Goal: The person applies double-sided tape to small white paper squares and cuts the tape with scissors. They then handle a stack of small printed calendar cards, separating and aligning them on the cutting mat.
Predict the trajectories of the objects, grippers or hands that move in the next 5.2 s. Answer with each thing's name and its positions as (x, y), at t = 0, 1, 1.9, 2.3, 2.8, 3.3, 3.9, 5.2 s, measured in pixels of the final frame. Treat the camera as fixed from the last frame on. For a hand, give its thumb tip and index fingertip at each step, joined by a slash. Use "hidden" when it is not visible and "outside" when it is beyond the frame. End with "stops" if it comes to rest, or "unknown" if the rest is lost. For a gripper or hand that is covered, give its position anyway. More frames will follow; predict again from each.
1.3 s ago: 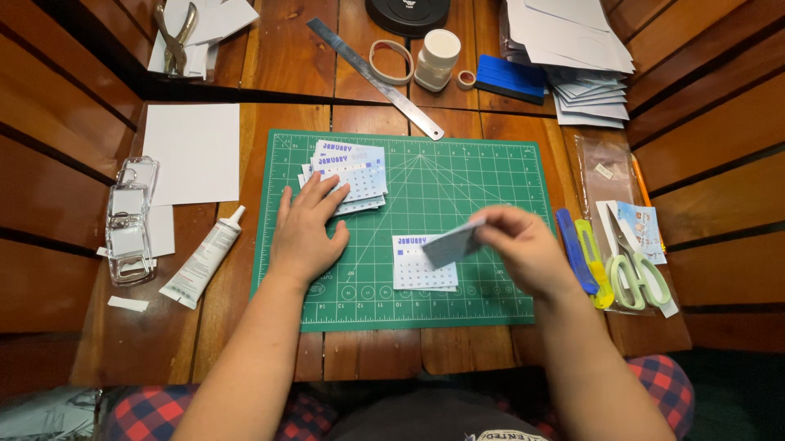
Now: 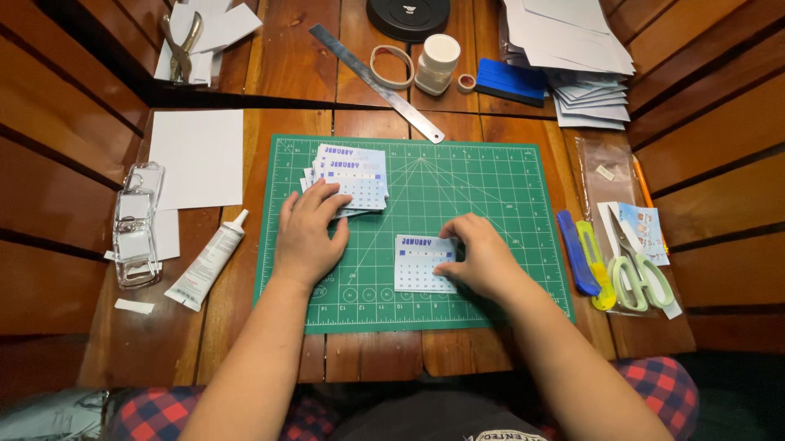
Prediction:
stack of small calendar cards: (351, 180) (351, 180) (351, 180) (351, 180) (345, 185) (350, 194) (411, 213) (417, 207)
small January calendar card: (426, 263) (425, 267) (430, 195) (354, 178) hidden hidden hidden hidden
left hand: (343, 223)/(350, 201) (296, 206)/(290, 190) (310, 204)/(302, 191) (302, 205)/(285, 180) (342, 226)/(305, 175) (330, 226)/(300, 174) (408, 241)/(365, 181) (420, 226)/(379, 181)
right hand: (438, 274)/(443, 238) (397, 177)/(401, 163) (467, 171)/(481, 139) (383, 154)/(393, 134) (340, 202)/(352, 154) (347, 206)/(363, 180) (410, 232)/(424, 191) (415, 236)/(460, 189)

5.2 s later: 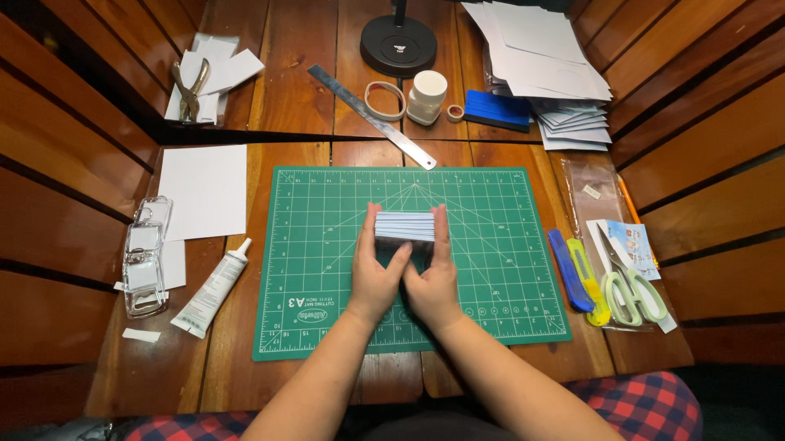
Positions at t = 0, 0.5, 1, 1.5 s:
left hand: (408, 247)/(369, 205) (401, 249)/(363, 210) (406, 250)/(368, 207) (395, 233)/(381, 204)

